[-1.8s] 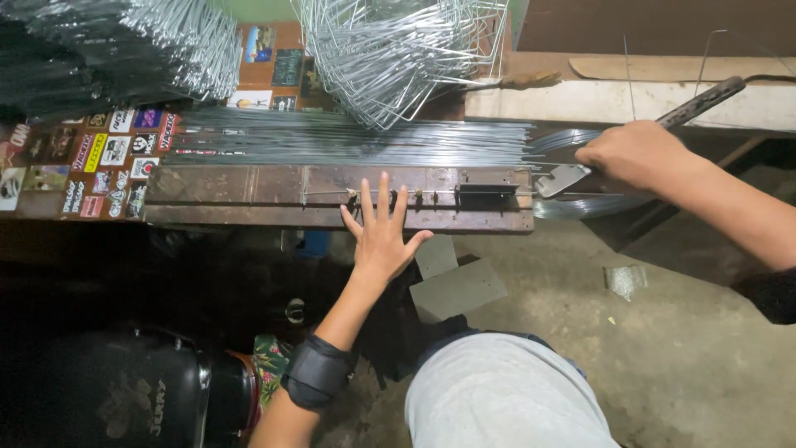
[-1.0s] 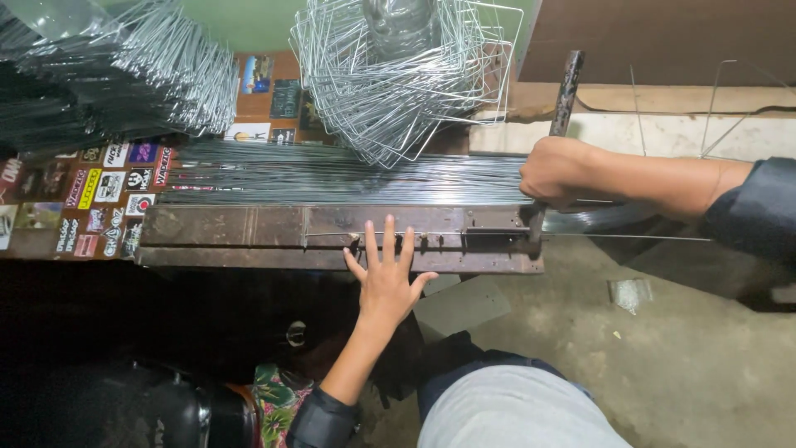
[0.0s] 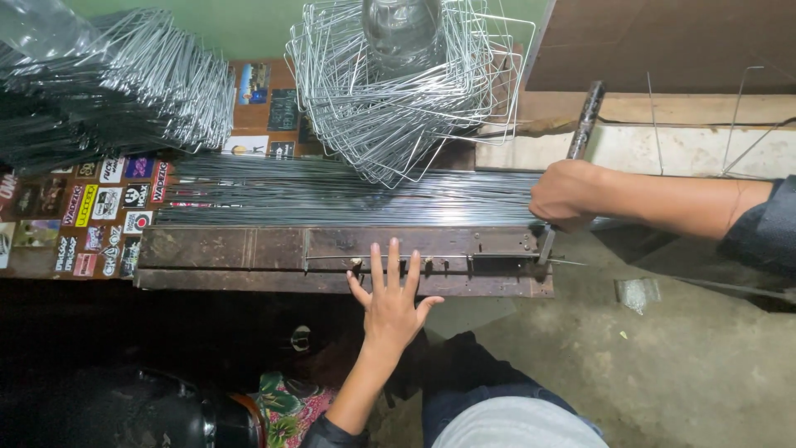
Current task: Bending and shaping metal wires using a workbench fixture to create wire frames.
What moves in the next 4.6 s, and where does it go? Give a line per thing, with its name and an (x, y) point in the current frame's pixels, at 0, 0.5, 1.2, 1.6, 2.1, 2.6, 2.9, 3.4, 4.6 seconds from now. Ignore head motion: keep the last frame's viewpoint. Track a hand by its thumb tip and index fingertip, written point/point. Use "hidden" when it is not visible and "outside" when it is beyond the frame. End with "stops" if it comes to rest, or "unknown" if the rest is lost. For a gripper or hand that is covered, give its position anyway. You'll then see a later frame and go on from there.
long-handled metal bending tool: (571, 171) (612, 199) (640, 246) (646, 254) (641, 246) (639, 251) (633, 252) (584, 334) (644, 260)
thin silver wire: (522, 256) (523, 253) (535, 250) (537, 254) (536, 249) (536, 250) (533, 273) (534, 266) (441, 276)
left hand: (443, 300)/(417, 252) (442, 295)/(415, 249) (441, 286)/(417, 245) (442, 291)/(420, 251) (444, 291)/(421, 251) (443, 292)/(419, 252) (442, 293)/(418, 252) (442, 290)/(418, 249) (440, 357)/(440, 326)
right hand: (565, 218)/(566, 207) (579, 235)/(589, 227) (584, 250)/(594, 245) (583, 249)/(593, 243) (582, 244)/(596, 240) (582, 248)/(597, 247) (586, 258)/(597, 248) (541, 319)/(550, 327) (594, 271)/(585, 254)

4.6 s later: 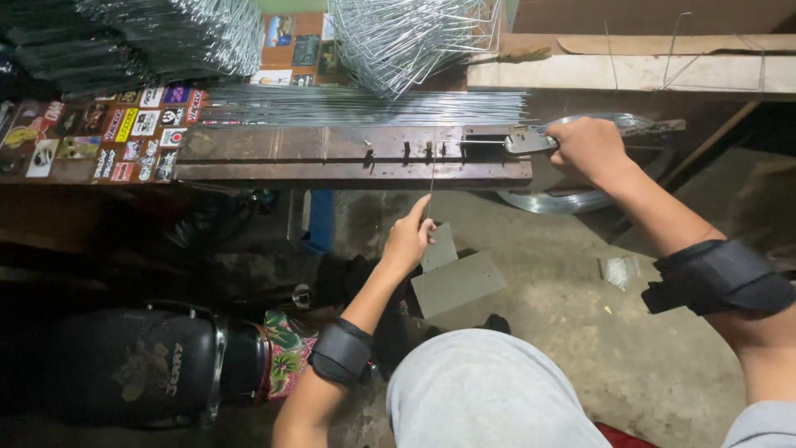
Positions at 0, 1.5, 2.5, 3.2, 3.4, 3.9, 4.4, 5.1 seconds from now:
long-handled metal bending tool: (596, 136) (592, 141) (570, 87) (528, 79) (525, 80) (525, 82) (563, 94) (597, 132)
left hand: (429, 222)/(431, 197) (441, 185)/(443, 153) (442, 194)/(439, 155) (443, 193)/(440, 154) (443, 191)/(439, 153) stops
right hand: (557, 151)/(551, 137) (552, 152)/(548, 135) (549, 122)/(554, 120) (525, 116)/(527, 115) (528, 116)/(525, 116) (528, 115)/(527, 115) (548, 133)/(549, 126) (559, 156)/(569, 152)

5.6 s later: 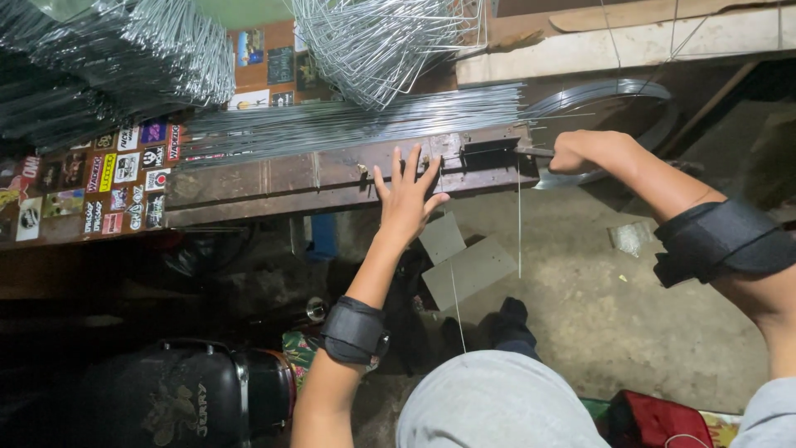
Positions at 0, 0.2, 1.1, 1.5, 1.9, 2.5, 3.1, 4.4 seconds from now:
long-handled metal bending tool: (593, 158) (592, 160) (554, 219) (574, 209) (566, 154) (575, 148) (578, 153) (602, 83)
thin silver wire: (442, 162) (441, 161) (438, 163) (435, 186) (415, 179) (409, 185) (414, 189) (409, 193)
left hand: (448, 198)/(438, 160) (446, 198)/(438, 159) (445, 197)/(434, 158) (442, 194)/(430, 154) (419, 200)/(417, 176) (411, 207)/(403, 173) (412, 198)/(403, 175) (416, 205)/(403, 171)
right hand: (558, 165)/(567, 162) (561, 167)/(576, 174) (529, 217)/(518, 212) (531, 198)/(537, 199) (548, 175)/(530, 155) (550, 155)/(535, 142) (543, 151)/(539, 141) (575, 116)/(563, 117)

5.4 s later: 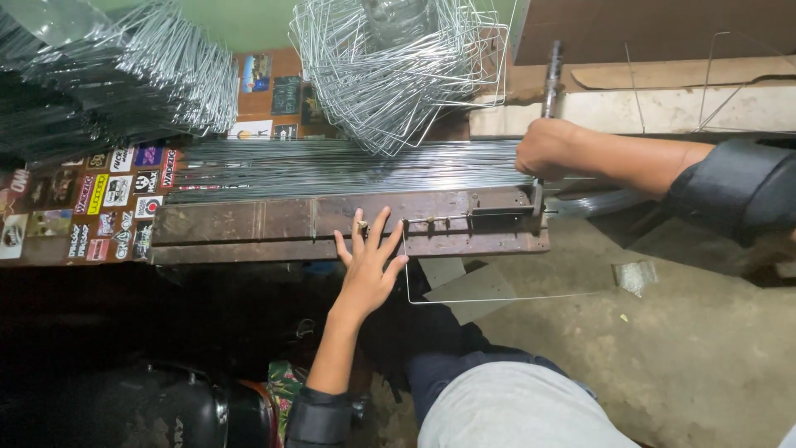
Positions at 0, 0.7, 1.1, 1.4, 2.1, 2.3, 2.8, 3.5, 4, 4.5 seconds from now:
long-handled metal bending tool: (545, 131) (619, 190) (609, 230) (601, 237) (595, 298) (609, 289) (688, 183) (615, 193) stops
thin silver wire: (405, 243) (405, 246) (406, 245) (400, 247) (400, 252) (400, 252) (366, 204) (403, 269) stops
left hand: (406, 260)/(401, 224) (403, 263)/(402, 227) (403, 262)/(401, 226) (400, 261)/(396, 226) (398, 263)/(394, 228) (385, 269)/(392, 241) (373, 218)/(371, 200) (404, 269)/(397, 237) (407, 271)/(400, 240) (401, 248)/(394, 219)
right hand: (541, 167)/(542, 168) (582, 220)/(587, 213) (578, 240)/(582, 237) (574, 239)/(582, 243) (561, 303)/(549, 298) (574, 298)/(555, 291) (629, 198)/(611, 185) (586, 208)/(566, 189) (581, 207)/(562, 188) (572, 202)/(560, 183)

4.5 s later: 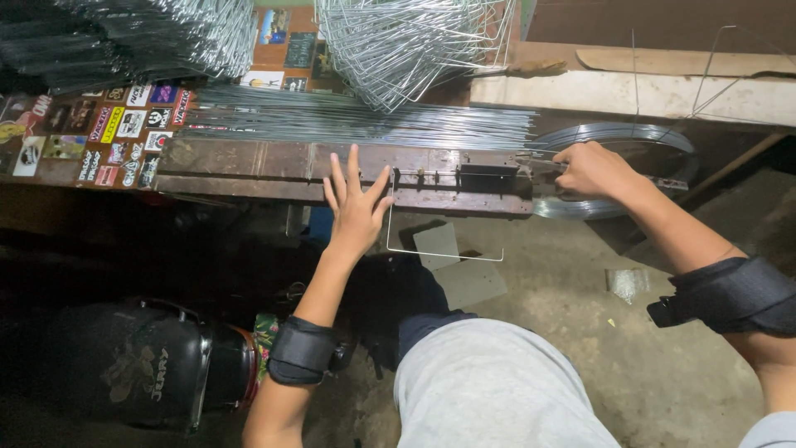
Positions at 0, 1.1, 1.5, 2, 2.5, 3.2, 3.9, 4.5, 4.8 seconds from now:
long-handled metal bending tool: (602, 175) (588, 111) (534, 104) (552, 105) (570, 95) (538, 101) (593, 126) (599, 200) (598, 216)
right hand: (564, 178)/(555, 160) (562, 158)/(571, 152) (525, 140)/(538, 137) (539, 145)/(550, 143) (544, 138)/(559, 142) (531, 139)/(539, 138) (564, 161)/(566, 159) (564, 208)/(577, 205) (560, 219)/(568, 217)

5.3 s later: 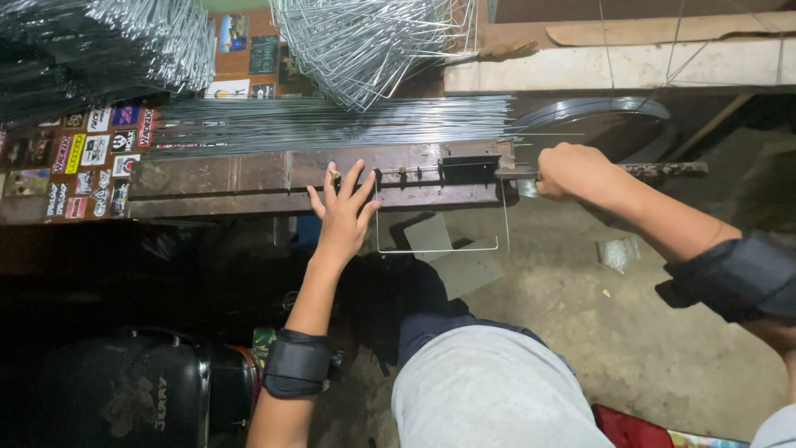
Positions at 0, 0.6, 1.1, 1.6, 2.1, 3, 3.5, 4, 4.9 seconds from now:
long-handled metal bending tool: (602, 172) (536, 230) (546, 204) (522, 174) (534, 177) (528, 179) (527, 211) (510, 201) (520, 198)
thin silver wire: (378, 214) (374, 217) (402, 211) (408, 232) (419, 244) stops
left hand: (377, 205)/(374, 177) (377, 207)/(368, 173) (387, 220)/(397, 185) (409, 241)/(406, 210) (423, 247)/(413, 209) (422, 220)/(414, 185) stops
right hand: (529, 214)/(528, 213) (516, 233)/(507, 230) (514, 202)/(501, 187) (510, 179)/(501, 161) (521, 176)/(510, 164) (501, 181)/(512, 160) (498, 219)/(503, 205) (481, 211)/(505, 173) (489, 209)/(504, 163)

